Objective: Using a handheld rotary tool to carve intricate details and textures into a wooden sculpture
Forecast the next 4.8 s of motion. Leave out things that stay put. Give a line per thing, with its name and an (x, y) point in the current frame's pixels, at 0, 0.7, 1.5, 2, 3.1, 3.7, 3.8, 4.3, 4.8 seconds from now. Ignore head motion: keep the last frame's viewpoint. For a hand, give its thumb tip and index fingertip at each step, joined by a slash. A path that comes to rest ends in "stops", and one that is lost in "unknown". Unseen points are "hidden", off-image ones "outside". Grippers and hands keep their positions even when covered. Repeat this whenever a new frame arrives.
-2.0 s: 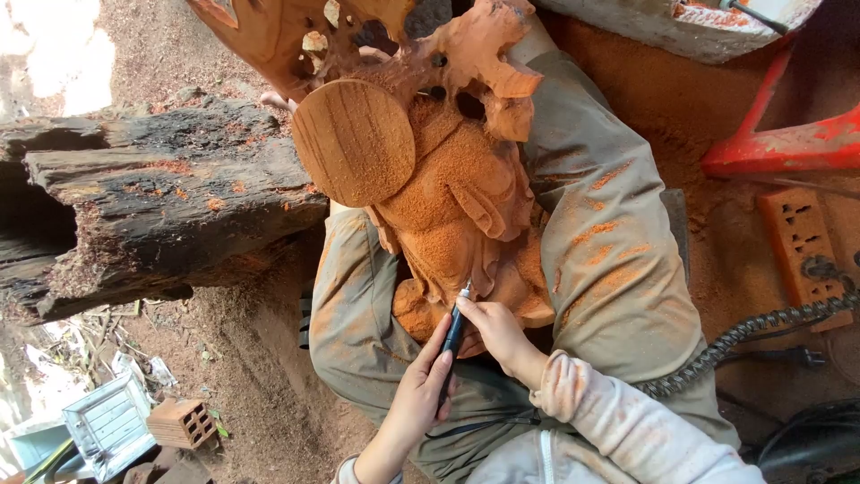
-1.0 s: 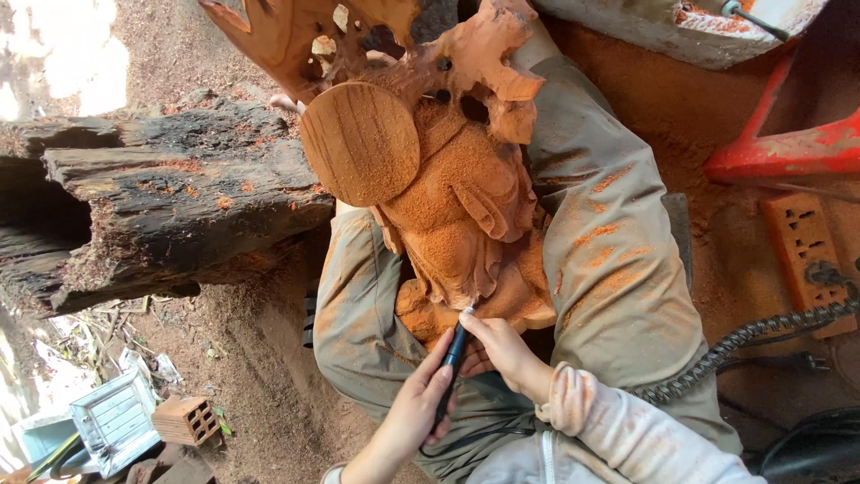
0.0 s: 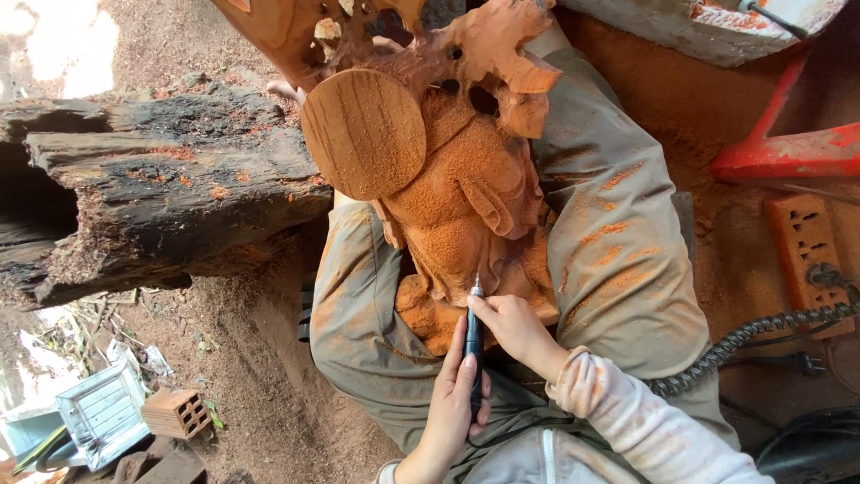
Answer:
dark handheld rotary carving tool: (474, 346) (477, 347) (462, 356) (460, 353) (433, 329) (423, 323) (424, 326) (428, 329) (458, 347)
left hand: (470, 357)/(459, 320) (473, 357)/(461, 320) (464, 377)/(456, 333) (460, 366)/(470, 323) (430, 346)/(447, 304) (418, 343)/(437, 301) (416, 344)/(437, 305) (420, 349)/(439, 309) (458, 369)/(460, 321)
right hand: (473, 301)/(484, 326) (474, 302)/(487, 328) (469, 326)/(473, 348) (482, 318)/(469, 332) (463, 301)/(442, 313) (455, 298)/(435, 310) (456, 302)/(438, 314) (458, 307)/(438, 318) (476, 319)/(461, 329)

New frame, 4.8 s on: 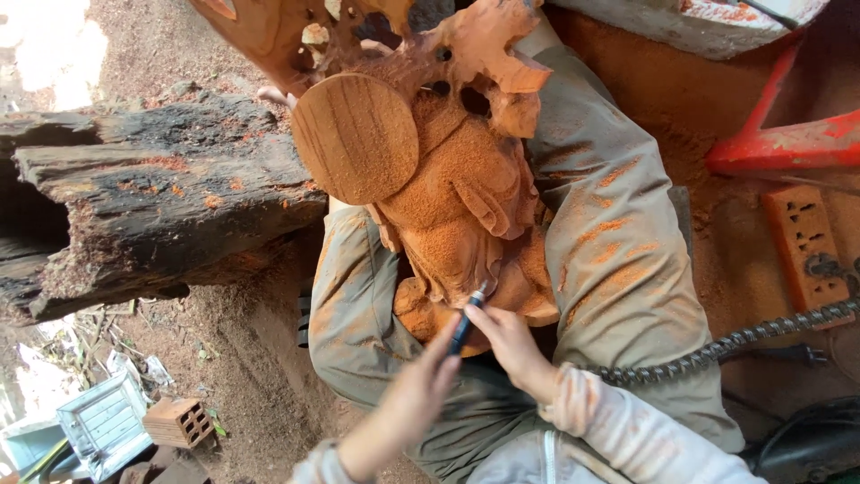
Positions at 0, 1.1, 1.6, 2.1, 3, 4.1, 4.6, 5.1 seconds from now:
dark handheld rotary carving tool: (456, 340) (503, 345) (503, 335) (519, 322) (541, 321) (448, 325) (440, 312) (436, 318)
left hand: (455, 362)/(457, 314) (514, 363)/(488, 325) (510, 350)/(488, 313) (530, 341)/(533, 317) (556, 331)/(561, 323) (449, 344)/(447, 333) (439, 332)/(429, 324) (435, 338)/(423, 334)
right hand: (472, 311)/(458, 322) (486, 308)/(499, 315) (484, 295)/(498, 304) (496, 283)/(509, 293) (501, 287)/(514, 292) (469, 289)/(454, 307) (469, 281)/(455, 299) (467, 290)/(452, 305)

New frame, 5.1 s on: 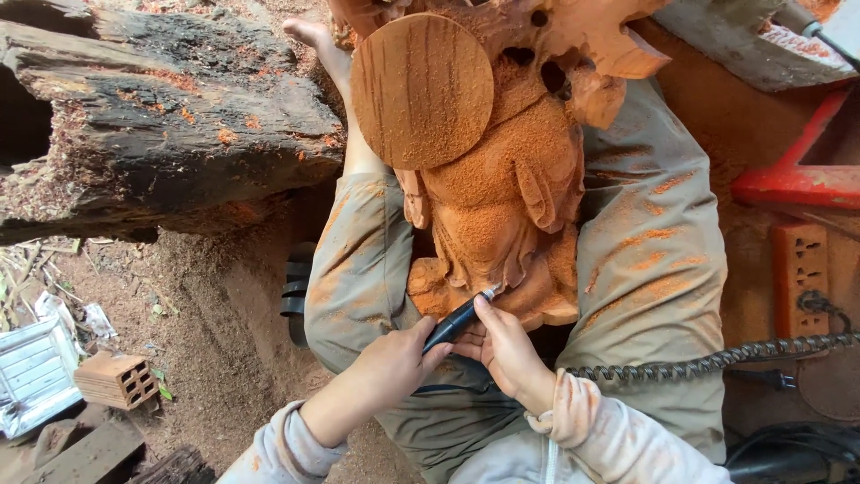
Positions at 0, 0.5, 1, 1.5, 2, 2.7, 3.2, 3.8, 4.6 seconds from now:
dark handheld rotary carving tool: (446, 327) (447, 316) (493, 354) (504, 353) (509, 345) (474, 340) (592, 332) (583, 306) (573, 308)
left hand: (445, 349)/(431, 342) (445, 337)/(426, 331) (494, 373)/(498, 375) (501, 363)/(513, 374) (511, 357)/(515, 369) (474, 361)/(474, 361) (621, 356)/(624, 325) (613, 331)/(614, 307) (598, 333)/(597, 308)
right hand: (482, 301)/(463, 314) (483, 290)/(465, 305) (496, 313)/(502, 336) (503, 304)/(514, 333) (510, 298)/(517, 325) (490, 315)/(483, 331) (549, 295)/(554, 301) (540, 277)/(546, 276) (530, 272)/(544, 280)

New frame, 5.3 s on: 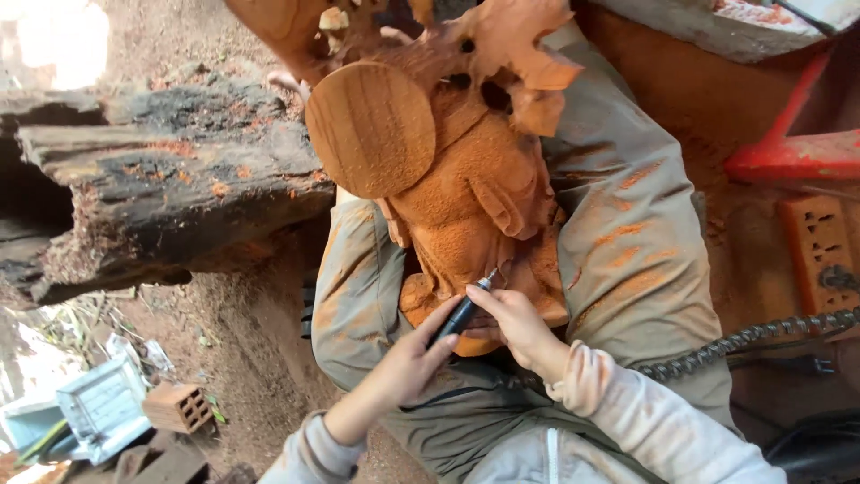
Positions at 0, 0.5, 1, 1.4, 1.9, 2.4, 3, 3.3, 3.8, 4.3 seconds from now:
dark handheld rotary carving tool: (453, 323) (438, 315) (440, 300) (439, 314) (439, 315) (432, 322) (428, 322) (431, 331) (516, 362) (528, 350)
left hand: (453, 342)/(461, 295) (438, 333)/(449, 290) (441, 325)/(446, 275) (439, 335)/(445, 285) (440, 337)/(445, 287) (427, 344)/(444, 298) (424, 345)/(441, 297) (427, 355)/(442, 308) (528, 388)/(509, 339) (540, 367)/(520, 328)
right hand: (477, 291)/(465, 306) (467, 282)/(455, 298) (466, 264)/(453, 284) (467, 279)/(450, 290) (466, 279)/(449, 294) (461, 295)/(442, 304) (457, 294)/(437, 305) (461, 303)/(441, 315) (501, 319)/(512, 329) (508, 304)/(522, 311)

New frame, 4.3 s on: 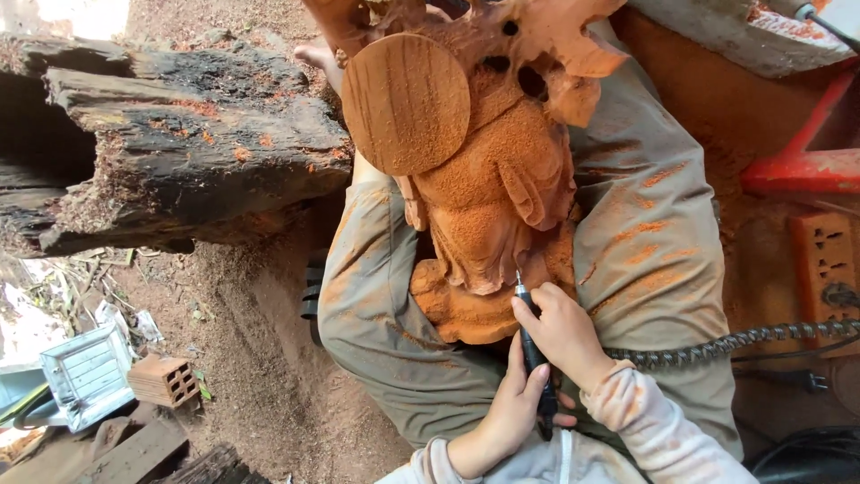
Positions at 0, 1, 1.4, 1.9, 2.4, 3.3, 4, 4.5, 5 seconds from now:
dark handheld rotary carving tool: (533, 351) (517, 357) (462, 351) (470, 347) (521, 354) (518, 358) (516, 361) (521, 364) (541, 357)
left hand: (544, 368)/(526, 328) (526, 382)/(507, 335) (468, 372)/(464, 322) (470, 375)/(466, 324) (539, 386)/(503, 333) (538, 389)/(504, 328) (534, 389)/(500, 334) (540, 392)/(499, 337) (558, 383)/(518, 331)
right hand: (517, 303)/(530, 312) (506, 315)/(519, 323) (490, 315)/(478, 325) (495, 311)/(484, 323) (519, 307)/(502, 325) (512, 305)/(500, 327) (508, 307)/(497, 329) (508, 312)/(504, 331) (517, 311)/(531, 326)

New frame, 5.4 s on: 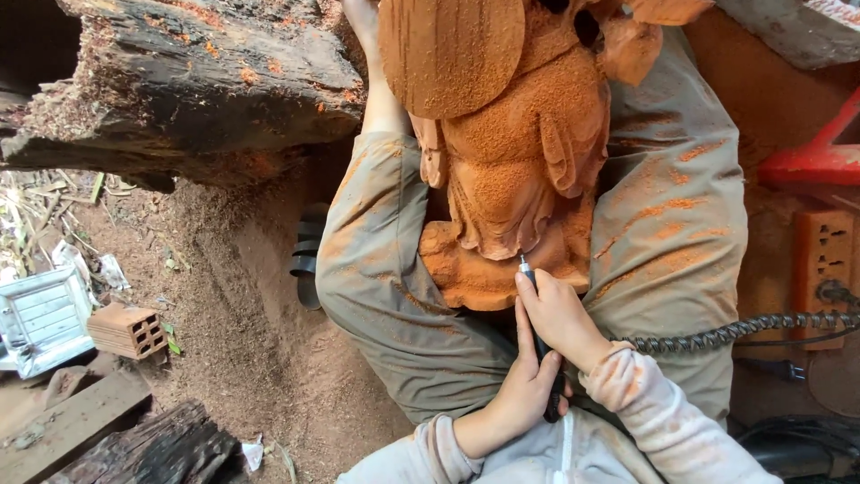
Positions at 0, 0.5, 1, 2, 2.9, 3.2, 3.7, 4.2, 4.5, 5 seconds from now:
dark handheld rotary carving tool: (539, 331) (543, 335) (537, 331) (558, 327) (577, 316) (574, 317) (576, 313) (563, 314) stops
left hand: (555, 355)/(519, 300) (556, 358)/(522, 303) (551, 354)/(516, 298) (574, 349)/(541, 300) (599, 334)/(576, 292) (602, 331)/(573, 291) (593, 333)/(569, 287) (580, 331)/(556, 290) (578, 332)/(550, 290) (584, 328)/(569, 294)
right hand: (521, 279)/(531, 296) (527, 279)/(536, 298) (520, 278)/(532, 295) (539, 271)/(553, 290) (545, 265)/(560, 276) (540, 271)/(557, 279) (548, 265)/(564, 264) (536, 267)/(552, 265) (528, 265)/(544, 265) (530, 259)/(541, 259)

